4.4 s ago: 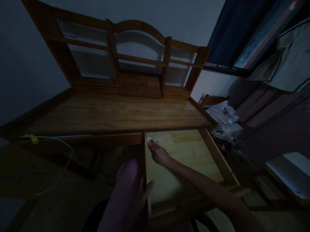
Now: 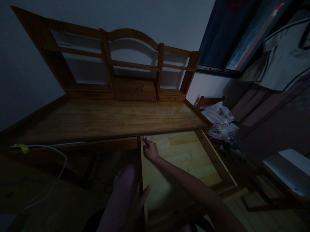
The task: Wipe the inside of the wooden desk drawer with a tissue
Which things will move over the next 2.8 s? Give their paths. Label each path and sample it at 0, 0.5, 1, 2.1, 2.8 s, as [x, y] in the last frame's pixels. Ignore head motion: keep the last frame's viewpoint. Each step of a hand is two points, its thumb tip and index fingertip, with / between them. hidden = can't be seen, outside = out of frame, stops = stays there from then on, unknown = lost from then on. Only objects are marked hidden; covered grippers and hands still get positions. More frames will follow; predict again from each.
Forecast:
white tissue: [146, 140] [148, 143] [194, 136] [160, 143] [156, 144]
right hand: [145, 146]/[141, 138] [153, 155]/[145, 147] [197, 145]/[191, 138] [160, 151]/[159, 142] [158, 150]/[154, 144]

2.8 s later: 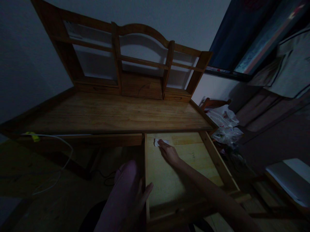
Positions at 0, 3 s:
white tissue: [159, 142] [191, 158]
right hand: [161, 148]/[157, 142] [192, 168]/[188, 160]

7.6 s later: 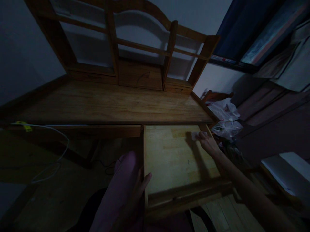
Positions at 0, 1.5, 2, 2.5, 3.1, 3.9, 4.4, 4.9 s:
white tissue: [197, 136] [216, 173] [199, 181] [176, 192] [151, 198] [156, 203] [167, 201] [189, 195]
left hand: [149, 171]/[147, 163] [148, 172]/[147, 164] [148, 172]/[149, 165] [149, 174]/[148, 167] [149, 181]/[149, 175] [152, 181]/[149, 174] unknown
right hand: [201, 141]/[196, 138] [212, 171]/[213, 171] unknown

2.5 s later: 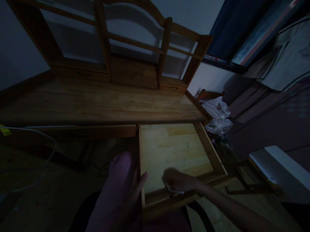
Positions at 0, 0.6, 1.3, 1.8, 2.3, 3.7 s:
white tissue: [173, 189] [149, 197] [153, 201] [164, 199] [185, 191] [144, 129]
left hand: [146, 173]/[145, 166] [146, 180]/[145, 174] [149, 180]/[146, 173] unknown
right hand: [171, 189]/[172, 187] [149, 201]/[149, 202] [152, 206]/[147, 208] [169, 207]/[163, 208] [192, 194]/[186, 195] [146, 130]/[145, 126]

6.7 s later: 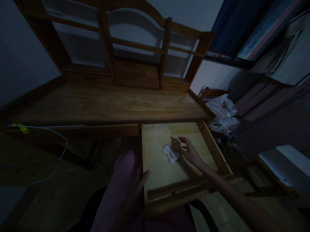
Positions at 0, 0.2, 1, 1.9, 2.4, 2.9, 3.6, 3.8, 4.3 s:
white tissue: [170, 153] [170, 153] [176, 148] [179, 148] [178, 140] [179, 135] [178, 137] [178, 139] [182, 132]
right hand: [177, 148]/[178, 141] [178, 149]/[180, 140] [179, 149]/[184, 150] [180, 149]/[179, 143] [188, 148]/[181, 136] [185, 147]/[182, 133] [185, 145]/[178, 133] [186, 147]/[180, 135] [183, 139]/[183, 129]

